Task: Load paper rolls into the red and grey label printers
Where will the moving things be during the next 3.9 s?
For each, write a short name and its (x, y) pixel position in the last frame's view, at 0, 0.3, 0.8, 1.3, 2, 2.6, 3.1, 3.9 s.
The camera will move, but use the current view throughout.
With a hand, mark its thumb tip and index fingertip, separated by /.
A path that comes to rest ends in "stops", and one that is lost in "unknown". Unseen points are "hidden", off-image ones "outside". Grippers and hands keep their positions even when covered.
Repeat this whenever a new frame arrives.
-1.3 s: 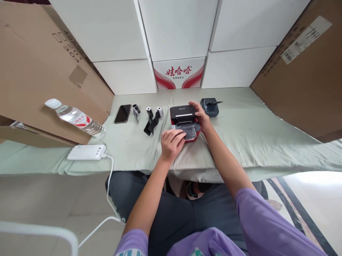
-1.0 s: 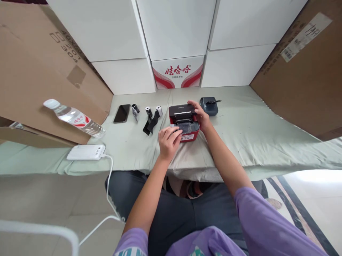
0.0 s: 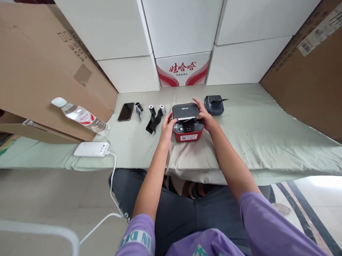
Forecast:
red label printer: (188, 122) (187, 123) (187, 122) (187, 123) (188, 119) (188, 115) stops
left hand: (175, 119)/(174, 112) (176, 120)/(174, 112) (176, 120)/(174, 112) (176, 121)/(175, 111) (177, 115)/(177, 106) (176, 114)/(177, 105) (176, 112)/(176, 106) (178, 114)/(178, 101)
right hand: (198, 118)/(191, 100) (197, 116)/(191, 102) (197, 116)/(191, 103) (196, 116)/(191, 103) (197, 110)/(195, 101) (200, 104)/(198, 95) (200, 104)/(197, 95) unknown

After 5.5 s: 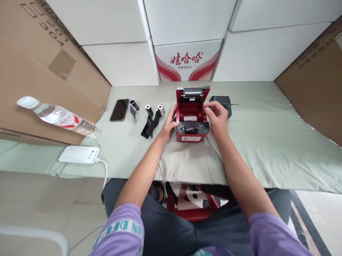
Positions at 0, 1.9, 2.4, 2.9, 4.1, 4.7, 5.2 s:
black paper roll: (191, 123) (138, 114) stops
black paper roll: (161, 111) (161, 111) (161, 111) (161, 111) (196, 109) (207, 111) (200, 122)
right hand: (205, 107)/(203, 108) (139, 110)/(135, 108) (212, 100)/(210, 94) (205, 97)/(198, 97) (192, 107)/(195, 101) (213, 101)/(213, 104) (193, 115)/(201, 116)

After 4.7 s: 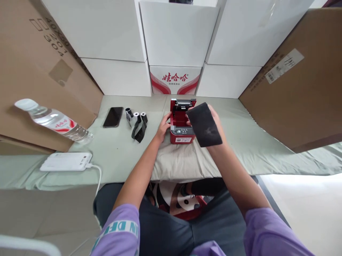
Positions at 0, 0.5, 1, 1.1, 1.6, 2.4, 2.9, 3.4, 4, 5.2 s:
red label printer: (182, 124) (181, 126) (181, 128) (181, 129) (179, 117) (179, 117) (179, 117) (179, 117) (179, 117) (181, 126)
black paper roll: (197, 114) (190, 125) (187, 128) (188, 129) (186, 131) (196, 123) (195, 119) (185, 123) (183, 124) hidden
right hand: (201, 107)/(200, 109) (186, 119)/(191, 120) (185, 122)/(190, 124) (185, 123)/(192, 125) (182, 126)/(188, 128) (197, 122)/(199, 114) (192, 119)/(193, 112) (183, 120)/(176, 118) (182, 118)/(178, 120) (193, 122)/(193, 114)

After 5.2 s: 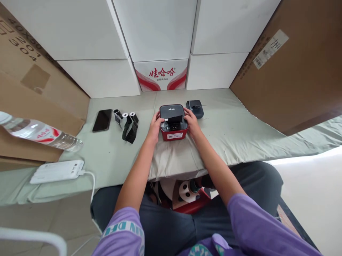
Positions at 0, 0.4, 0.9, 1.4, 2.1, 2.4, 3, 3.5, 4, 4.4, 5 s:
red label printer: (173, 122) (174, 123) (173, 123) (173, 123) (164, 106) stops
small grey label printer: (195, 109) (195, 109) (195, 109) (195, 109) (195, 109) (196, 109) (195, 111) (191, 128) (190, 129) (183, 133) (184, 134)
left hand: (164, 119)/(162, 111) (163, 119)/(161, 113) (159, 122)/(160, 118) (161, 121)/(162, 119) (153, 105)/(154, 102) (149, 107)/(151, 106) (174, 122)/(174, 122) (180, 127)/(182, 126) (181, 135)/(184, 127) (172, 142)/(177, 131) (170, 143)/(177, 132)
right hand: (183, 117)/(183, 109) (183, 116)/(182, 111) (179, 135)/(183, 119) (176, 136)/(183, 119) (165, 115)/(171, 103) (195, 105)/(198, 99) (188, 118)/(206, 103) (186, 138)/(199, 122) (187, 139)/(198, 122) (178, 145)/(192, 125) (180, 144)/(192, 125)

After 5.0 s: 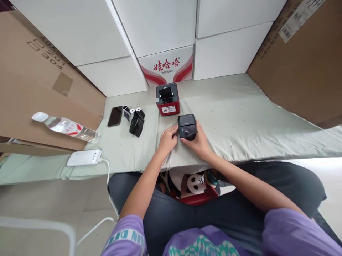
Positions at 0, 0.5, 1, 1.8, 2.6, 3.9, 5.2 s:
small grey label printer: (188, 127) (188, 129) (188, 132) (188, 135) (187, 133) (187, 131) (188, 122)
black paper roll: hidden hidden hidden hidden (187, 129) (186, 127) (147, 120)
left hand: (174, 136)/(181, 125) (175, 135)/(182, 126) (174, 136)/(180, 131) (175, 137)/(180, 135) (174, 134)/(178, 133) (173, 134)/(178, 133) (178, 137)/(178, 137)
right hand: (182, 138)/(195, 118) (183, 139)/(194, 121) (188, 142)/(194, 122) (194, 131)/(194, 126) (197, 123)/(190, 120) (190, 129)/(187, 127) (140, 117)/(142, 113)

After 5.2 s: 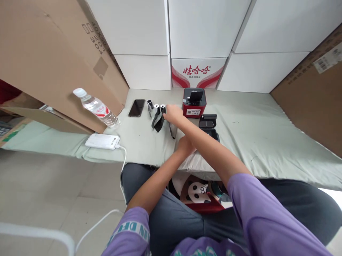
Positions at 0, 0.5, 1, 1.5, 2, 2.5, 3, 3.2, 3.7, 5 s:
small grey label printer: (209, 128) (209, 125) (208, 136) (209, 136) (209, 135) (209, 135) (210, 135) (209, 135) (210, 139) (209, 142)
black paper roll: (163, 109) (164, 106) (209, 127) (210, 131) (209, 131) (209, 131) (208, 133) (208, 134) hidden hidden
left hand: (196, 141)/(196, 141) (194, 141)/(194, 144) (197, 140)/(198, 138) (201, 142)/(204, 136) (205, 144)/(209, 144) (205, 144)/(208, 144) (205, 144)/(208, 144) (205, 144)/(208, 143) (207, 145)/(209, 141) (201, 138)/(200, 132)
right hand: (165, 113)/(166, 111) (164, 107)/(163, 103) (212, 131)/(217, 124) (215, 135)/(214, 128) (215, 135)/(213, 128) (214, 134)/(212, 128) (212, 134)/(211, 130) (213, 135)/(211, 129) (218, 127)/(212, 126) (214, 134)/(211, 128)

